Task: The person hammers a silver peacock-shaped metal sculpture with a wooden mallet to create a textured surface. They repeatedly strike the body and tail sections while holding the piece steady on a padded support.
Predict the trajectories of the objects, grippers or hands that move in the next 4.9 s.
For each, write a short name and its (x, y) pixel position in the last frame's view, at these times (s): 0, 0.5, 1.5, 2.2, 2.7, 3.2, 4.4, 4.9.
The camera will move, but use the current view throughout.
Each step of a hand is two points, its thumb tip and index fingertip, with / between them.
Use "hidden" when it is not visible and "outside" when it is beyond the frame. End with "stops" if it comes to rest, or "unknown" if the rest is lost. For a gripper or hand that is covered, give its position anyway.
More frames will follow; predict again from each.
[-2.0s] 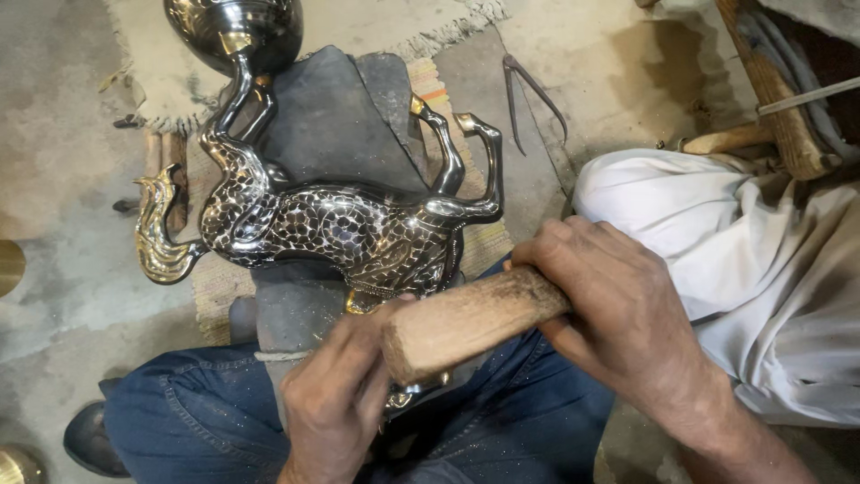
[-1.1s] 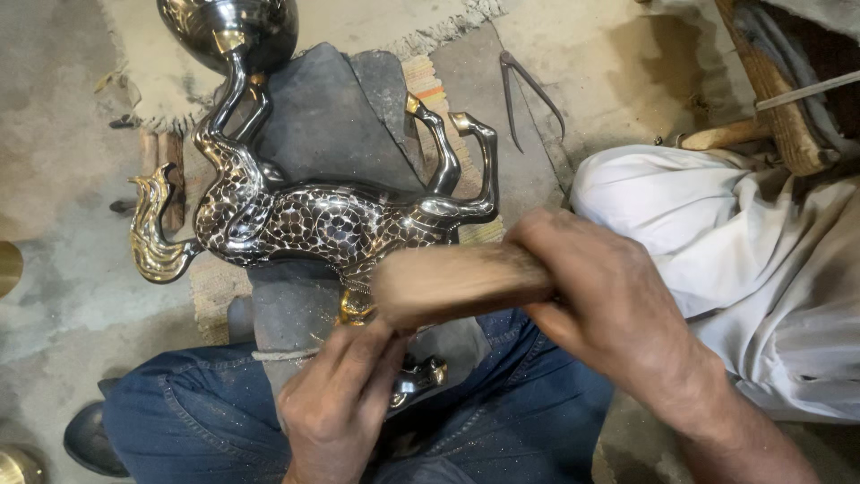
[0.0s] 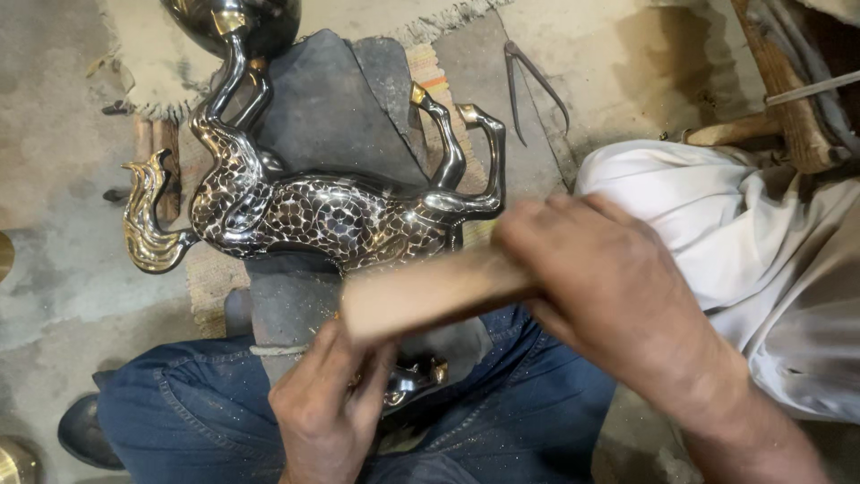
wooden mallet stick: (484, 276) (501, 271) (492, 255) (470, 269) (557, 206) (591, 217) (628, 212) (629, 220)
small metal chisel: hidden hidden hidden hidden (378, 210) (435, 184) hidden hidden
left hand: (386, 347)/(367, 314) (386, 345)/(362, 308) (384, 339)/(364, 310) (382, 341)/(361, 311) (405, 241)/(381, 195) (460, 214)/(459, 173) (465, 232)/(470, 199) (454, 224)/(462, 195)
right hand: (516, 280)/(512, 249) (511, 266)/(490, 230) (493, 259)/(475, 219) (511, 278)/(477, 225) (568, 246)/(597, 192) (600, 249)/(612, 182) (642, 202)/(651, 169) (633, 210)/(646, 179)

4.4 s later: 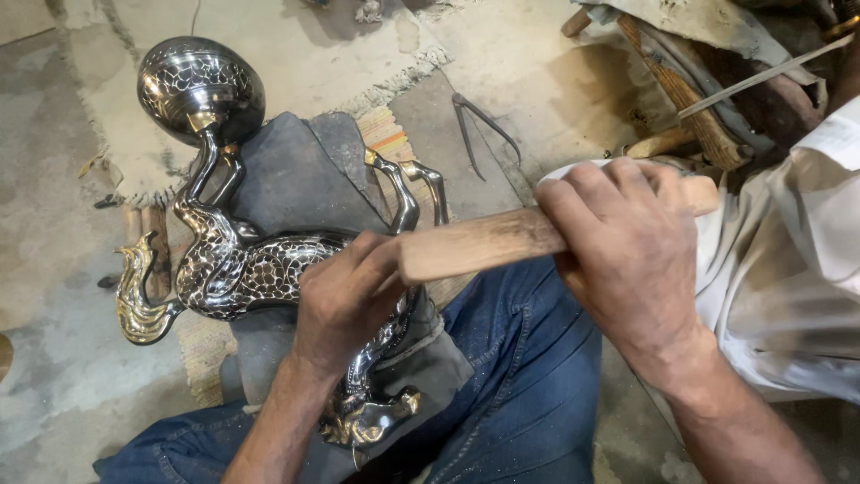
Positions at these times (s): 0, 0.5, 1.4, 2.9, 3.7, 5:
wooden mallet stick: (544, 229) (541, 235) (536, 226) (507, 188) (512, 197) (500, 250)
left hand: (419, 266)/(415, 237) (409, 260)/(408, 235) (399, 267)/(394, 242) (397, 263)/(381, 247) (399, 268)/(376, 249) (409, 293)/(386, 269)
right hand: (555, 219)/(551, 193) (546, 227)/(544, 201) (546, 221)/(540, 194) (498, 180)/(485, 146) (497, 186)/(498, 166) (519, 237)/(512, 212)

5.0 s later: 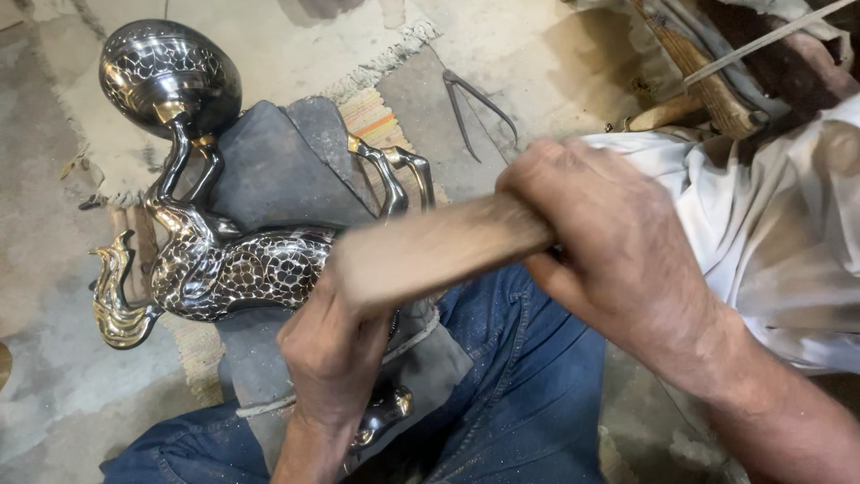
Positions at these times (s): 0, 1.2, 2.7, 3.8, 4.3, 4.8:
wooden mallet stick: (490, 231) (489, 237) (452, 233) (492, 239) (481, 245) (476, 245)
left hand: (398, 283)/(370, 258) (392, 300)/(372, 280) (385, 294)/(368, 272) (386, 306)/(366, 276) (385, 310)/(367, 287) (387, 310)/(374, 281)
right hand: (512, 216)/(502, 188) (507, 222)/(508, 195) (498, 237)/(495, 203) (508, 236)/(493, 198) (493, 245)/(479, 212) (490, 243)/(489, 224)

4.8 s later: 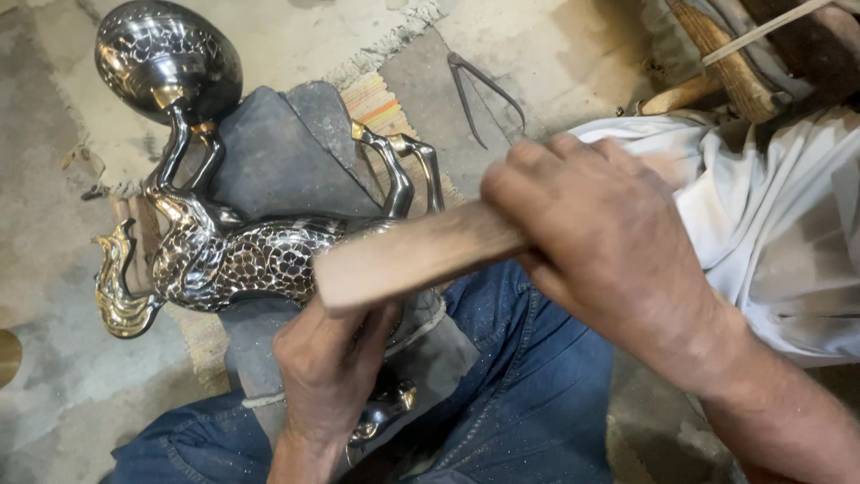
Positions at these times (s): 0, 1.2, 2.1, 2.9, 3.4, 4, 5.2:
wooden mallet stick: (490, 229) (507, 238) (493, 255) (495, 246) (431, 265) (420, 277) (418, 280)
left hand: (397, 297)/(383, 267) (390, 311)/(377, 285) (379, 323)/(372, 300) (387, 319)/(372, 300) (380, 328)/(361, 308) (376, 335)/(361, 315) (372, 341)/(356, 314)
right hand: (505, 227)/(505, 206) (517, 241)/(499, 195) (510, 247)/(499, 221) (507, 243)/(478, 208) (479, 257)/(457, 223) (458, 261)/(441, 232) (451, 267)/(440, 237)

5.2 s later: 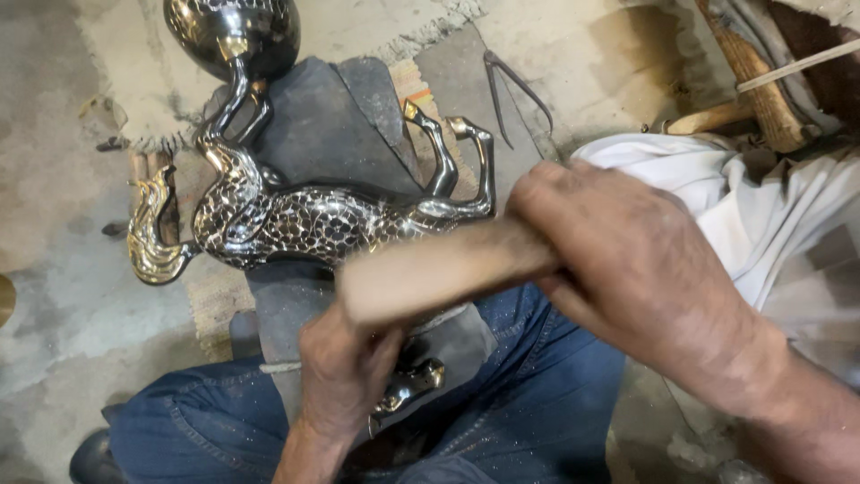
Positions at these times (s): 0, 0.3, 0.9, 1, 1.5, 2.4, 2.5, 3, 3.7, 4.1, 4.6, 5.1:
wooden mallet stick: (484, 255) (524, 245) (525, 240) (492, 239) (539, 262) (543, 266) (512, 242) (526, 274) (509, 260) (501, 265) (502, 267) (511, 266)
right hand: (517, 247)/(515, 215) (557, 238)/(536, 209) (551, 232)/(532, 214) (538, 237)/(535, 220) (566, 263)/(556, 242) (569, 277)/(557, 244) (541, 288)/(551, 246) (553, 289)/(539, 248) (538, 285)/(545, 252) (536, 287)/(534, 248) stops

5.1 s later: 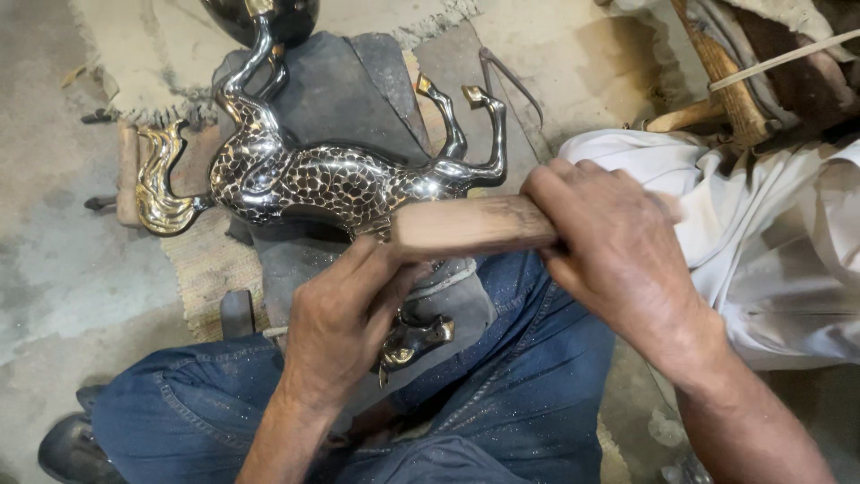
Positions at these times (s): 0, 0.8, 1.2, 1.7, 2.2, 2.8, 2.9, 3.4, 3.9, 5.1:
wooden mallet stick: (524, 222) (512, 212) (483, 202) (487, 205) (498, 204) (490, 203) (460, 189) (465, 233) hidden hidden
small metal chisel: hidden hidden hidden hidden hidden hidden (386, 258) hidden hidden (475, 109)
left hand: (419, 277)/(415, 247) (407, 278)/(394, 251) (412, 278)/(395, 253) (409, 281)/(397, 250) (403, 281)/(385, 250) (400, 287)/(386, 265) (401, 290)/(382, 268) (399, 313)/(367, 278) (368, 326)/(345, 313) (470, 354)/(468, 340)
right hand: (549, 239)/(543, 204) (533, 222)/(514, 185) (505, 206)/(507, 181) (527, 208)/(517, 187) (514, 209)/(499, 175) (506, 202)/(486, 169) (496, 223)/(499, 197) (491, 236)/(463, 189) (464, 124)/(470, 120) (455, 71)/(447, 72)

